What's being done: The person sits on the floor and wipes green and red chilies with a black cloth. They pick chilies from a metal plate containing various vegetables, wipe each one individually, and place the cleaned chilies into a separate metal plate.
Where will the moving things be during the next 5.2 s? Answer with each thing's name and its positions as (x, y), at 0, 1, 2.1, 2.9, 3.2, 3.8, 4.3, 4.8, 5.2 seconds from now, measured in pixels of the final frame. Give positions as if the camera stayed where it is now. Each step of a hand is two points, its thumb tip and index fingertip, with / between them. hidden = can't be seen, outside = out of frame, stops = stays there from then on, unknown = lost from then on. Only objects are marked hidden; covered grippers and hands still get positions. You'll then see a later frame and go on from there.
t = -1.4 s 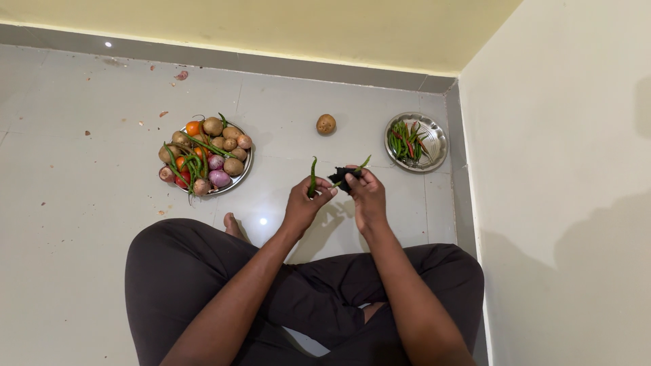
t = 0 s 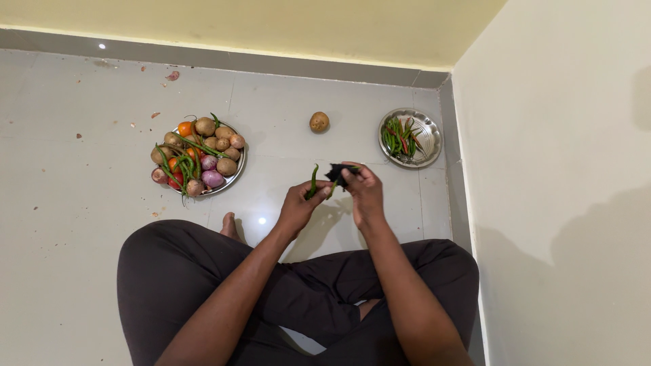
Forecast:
black cloth: (340, 175) (383, 158) (364, 162) (338, 181) (334, 183) (331, 184) (320, 185) stops
long green chili: (313, 181) (391, 116) (315, 161) (303, 168) (315, 167) (328, 163) (322, 159) (335, 166) (337, 166)
left hand: (329, 191)/(331, 188) (397, 134)/(391, 136) (317, 173)/(322, 177) (310, 186)/(318, 181) (318, 186)/(324, 182) (317, 189)/(321, 182) (313, 186)/(308, 186) (320, 193)/(314, 189) (319, 191)/(311, 185)
right hand: (344, 171)/(343, 165) (389, 152)/(388, 146) (378, 159)/(369, 149) (345, 175)/(342, 171) (342, 176)/(337, 170) (338, 178)/(332, 172) (338, 180)/(321, 178) (321, 188)/(320, 176) (321, 187)/(323, 174)

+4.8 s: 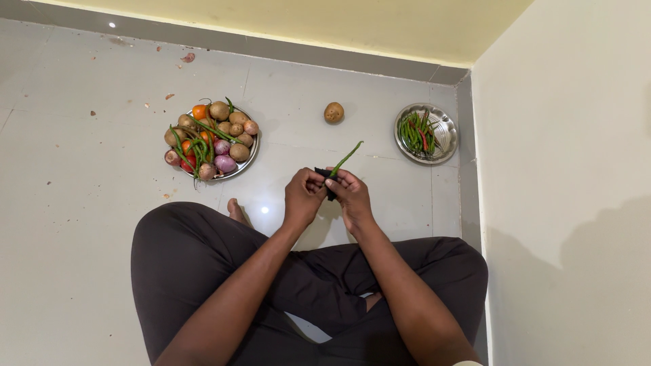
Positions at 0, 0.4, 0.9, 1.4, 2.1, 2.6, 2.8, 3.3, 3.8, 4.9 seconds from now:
black cloth: (328, 183) (329, 180) (329, 179) (334, 180) (334, 177) (322, 178) (325, 184) (334, 179) (341, 177) (350, 168)
long green chili: (344, 161) (346, 160) (346, 159) (352, 163) (343, 164) (343, 160) (346, 164) (353, 163) (356, 168) (348, 177)
left hand: (327, 187)/(321, 183) (327, 185)/(318, 178) (327, 188)/(316, 177) (329, 187)/(316, 176) (323, 184)/(310, 171) (324, 185)/(314, 169) (323, 186)/(314, 170) (325, 188)/(310, 173) (328, 192)/(319, 174) (329, 193)/(323, 177)
right hand: (329, 182)/(328, 170) (328, 180)/(331, 168) (330, 181)/(334, 168) (335, 179)/(342, 165) (339, 177)/(332, 164) (326, 182)/(321, 170) (324, 183)/(323, 173) (334, 178)/(340, 165) (344, 175)/(345, 165) (356, 167)/(358, 156)

